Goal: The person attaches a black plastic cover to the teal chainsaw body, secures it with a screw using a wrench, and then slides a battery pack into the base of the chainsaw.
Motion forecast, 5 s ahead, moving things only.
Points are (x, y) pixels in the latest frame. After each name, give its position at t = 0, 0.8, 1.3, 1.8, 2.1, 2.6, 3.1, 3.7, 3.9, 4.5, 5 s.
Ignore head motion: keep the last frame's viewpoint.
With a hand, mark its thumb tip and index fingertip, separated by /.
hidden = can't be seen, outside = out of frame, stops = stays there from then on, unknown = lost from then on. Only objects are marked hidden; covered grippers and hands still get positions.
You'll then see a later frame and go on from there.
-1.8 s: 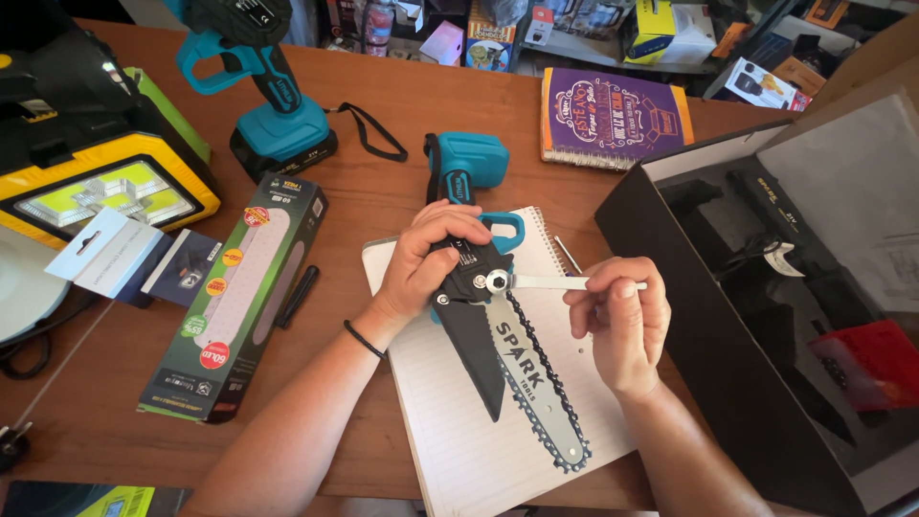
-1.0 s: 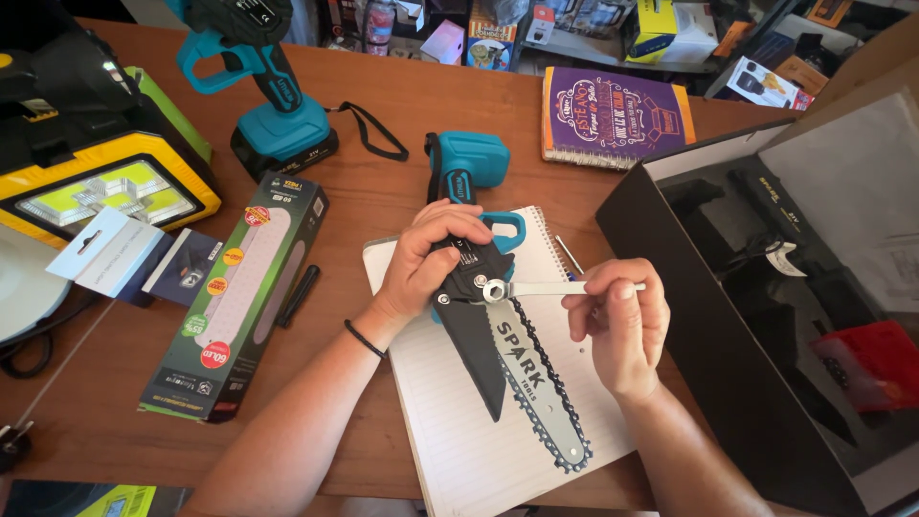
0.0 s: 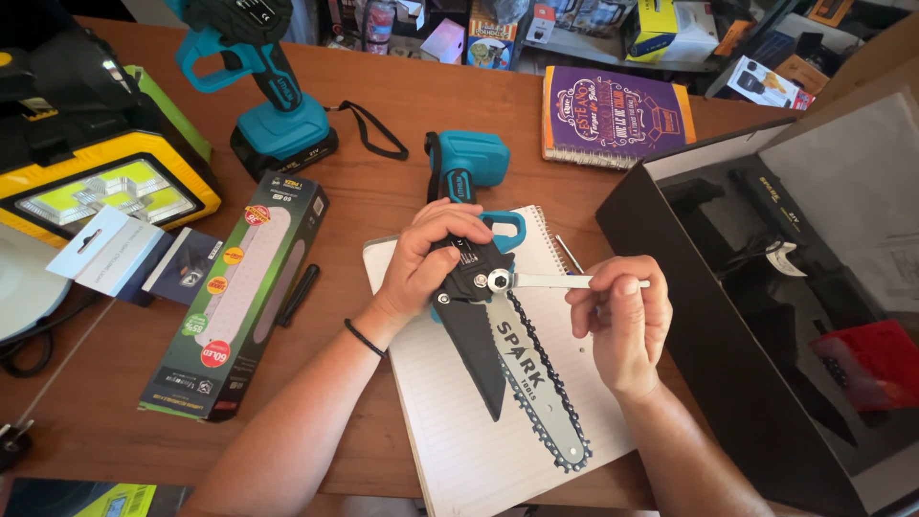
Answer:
teal mini chainsaw with black cover: (475, 284) (473, 284) (474, 285) (474, 285) (474, 286) (473, 286) (474, 287) (479, 286) (478, 284) (474, 273) (485, 250)
silver wrench: (563, 281) (563, 285) (549, 284) (546, 269) (547, 273) (543, 276) (535, 315) (524, 328) (507, 328) (472, 314) (467, 291)
right hand: (637, 281)/(599, 288) (636, 285)/(600, 294) (620, 288)/(587, 292) (607, 262)/(585, 266) (608, 267)/(582, 271) (599, 275)/(578, 278) (552, 368)/(543, 336) (551, 382)/(533, 364) (538, 386)/(506, 374) (451, 361)/(471, 374) (383, 300)/(419, 285)

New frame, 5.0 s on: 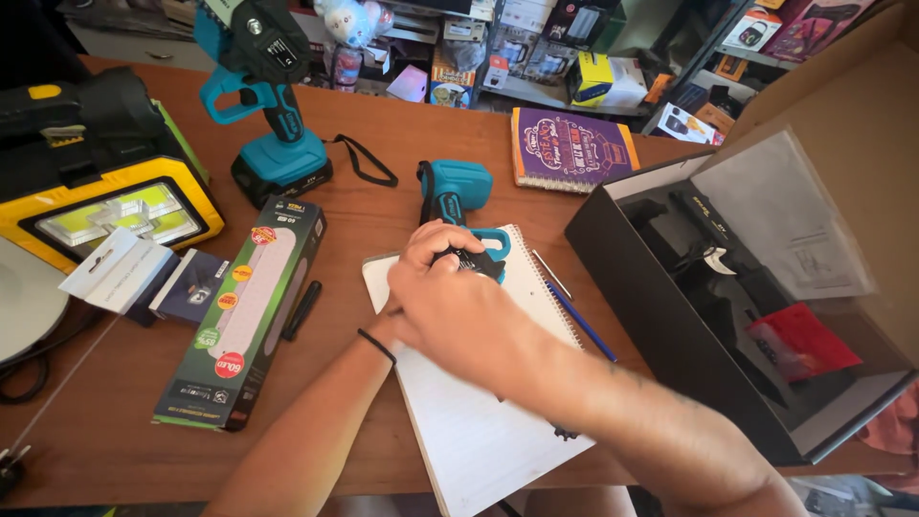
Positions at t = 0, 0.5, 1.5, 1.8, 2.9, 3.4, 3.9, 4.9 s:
teal mini chainsaw with black cover: (475, 260) (472, 297) (469, 291) (469, 290) (473, 271) (472, 297) (471, 291) (469, 286)
silver wrench: (469, 290) (462, 275) (495, 264) (513, 282) hidden (462, 268) (497, 261) (488, 305)
left hand: (455, 256)/(477, 254) (438, 261)/(444, 276) (443, 255)/(470, 248) (443, 256)/(470, 247) (442, 249)/(473, 249) (438, 251)/(452, 254) (441, 251)/(455, 226) (440, 249)/(469, 246)
right hand: (395, 302)/(426, 288) (379, 253)/(397, 250) (514, 232)/(521, 243) (547, 268)/(554, 271) (425, 349)/(412, 342) (399, 228)/(401, 222) (512, 219)/(521, 235) (475, 329)/(495, 348)

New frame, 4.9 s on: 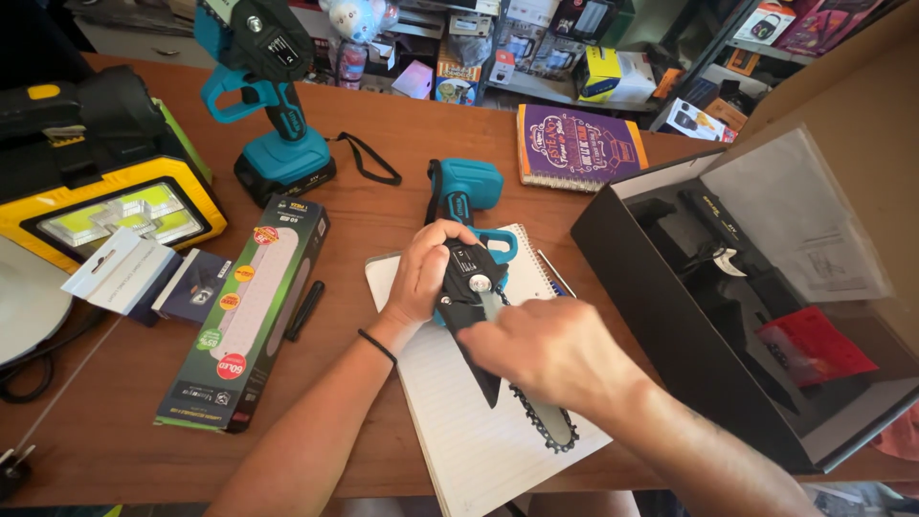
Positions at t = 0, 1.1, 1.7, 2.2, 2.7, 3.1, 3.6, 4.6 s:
teal mini chainsaw with black cover: (472, 284) (468, 318) (464, 314) (465, 309) (464, 306) (467, 298) (467, 298) (473, 292)
silver wrench: (491, 304) (378, 270) hidden hidden hidden (475, 282) (474, 285) (419, 189)
left hand: (444, 246)/(473, 243) (340, 324)/(349, 263) (327, 291)/(340, 246) (405, 249)/(424, 219) (430, 242)/(452, 222) (434, 249)/(456, 248) (430, 247)/(459, 239) (433, 250)/(447, 247)
right hand: (477, 329)/(497, 348) (362, 309)/(373, 251) (356, 248)/(398, 247) (372, 227)/(412, 234) (391, 212)/(421, 224) (414, 199)/(438, 215) (391, 206)/(419, 216) (409, 204)/(433, 212)

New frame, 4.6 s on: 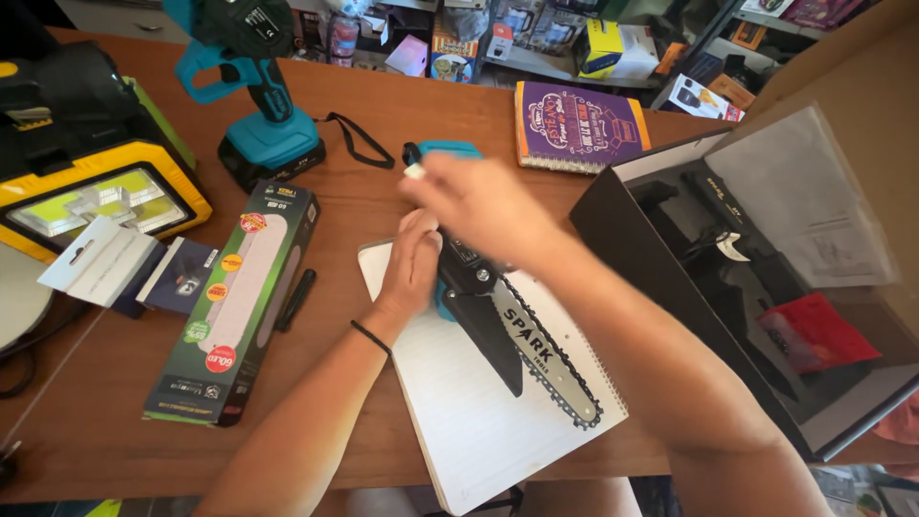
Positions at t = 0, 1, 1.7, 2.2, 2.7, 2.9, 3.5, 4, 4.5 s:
silver wrench: (416, 172) (530, 254) stops
left hand: (432, 235)/(446, 232) (439, 231)/(470, 229) stops
right hand: (407, 188)/(431, 197) (518, 297)/(513, 305) (509, 287)/(505, 294) (507, 301)/(510, 308) (505, 302)/(511, 311) (505, 284)/(505, 297) (511, 297)/(518, 324) (513, 309)/(518, 330) (509, 299)/(517, 324)

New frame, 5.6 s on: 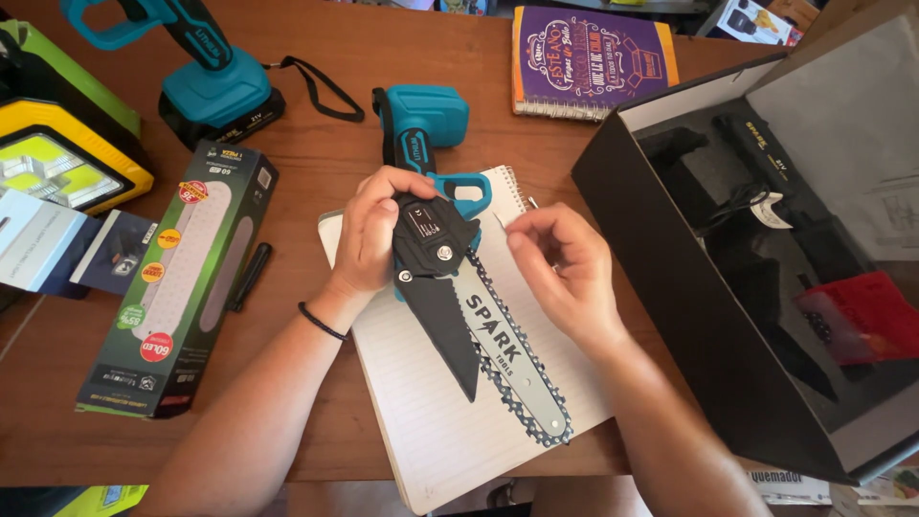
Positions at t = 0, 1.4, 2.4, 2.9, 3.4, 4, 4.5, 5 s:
teal mini chainsaw with black cover: (438, 257) (442, 260) (461, 243) (473, 214) (493, 213) (488, 196) (463, 208) (437, 182)
left hand: (394, 201)/(432, 195) (533, 455)/(516, 390) (482, 311)/(496, 287) (462, 193)/(466, 155) (513, 208)/(526, 168) (530, 130)/(470, 98) (476, 128)/(439, 102) (417, 101)/(413, 79)
right hand: (511, 238)/(510, 232) (494, 280)/(463, 252) (501, 254)/(473, 206) (445, 333)/(487, 191) (479, 259)/(482, 218) (507, 302)/(504, 252) (522, 270)/(519, 225) (500, 265)/(511, 221)

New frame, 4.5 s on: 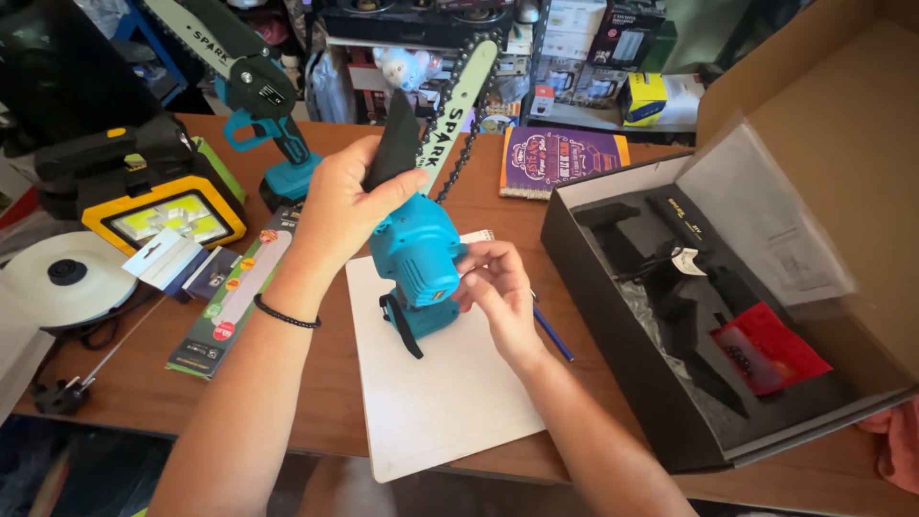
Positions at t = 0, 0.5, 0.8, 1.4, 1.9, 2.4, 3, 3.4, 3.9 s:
teal mini chainsaw with black cover: (419, 223) (411, 212) (410, 212) (401, 219) (397, 220) (411, 216) (417, 213) stops
left hand: (424, 174)/(407, 162) (396, 163)/(400, 154) (371, 180)/(374, 157) (434, 286)/(418, 268) (427, 285)/(410, 283) (437, 285)/(416, 281) (440, 283)/(422, 275) stops
right hand: (471, 278)/(472, 250) (460, 278)/(471, 250) (468, 269)/(477, 246) (478, 264)/(493, 238) (576, 134)/(606, 92) (654, 226)/(696, 224) (662, 218)/(703, 219) (654, 212)/(694, 216) (653, 203)/(689, 208)

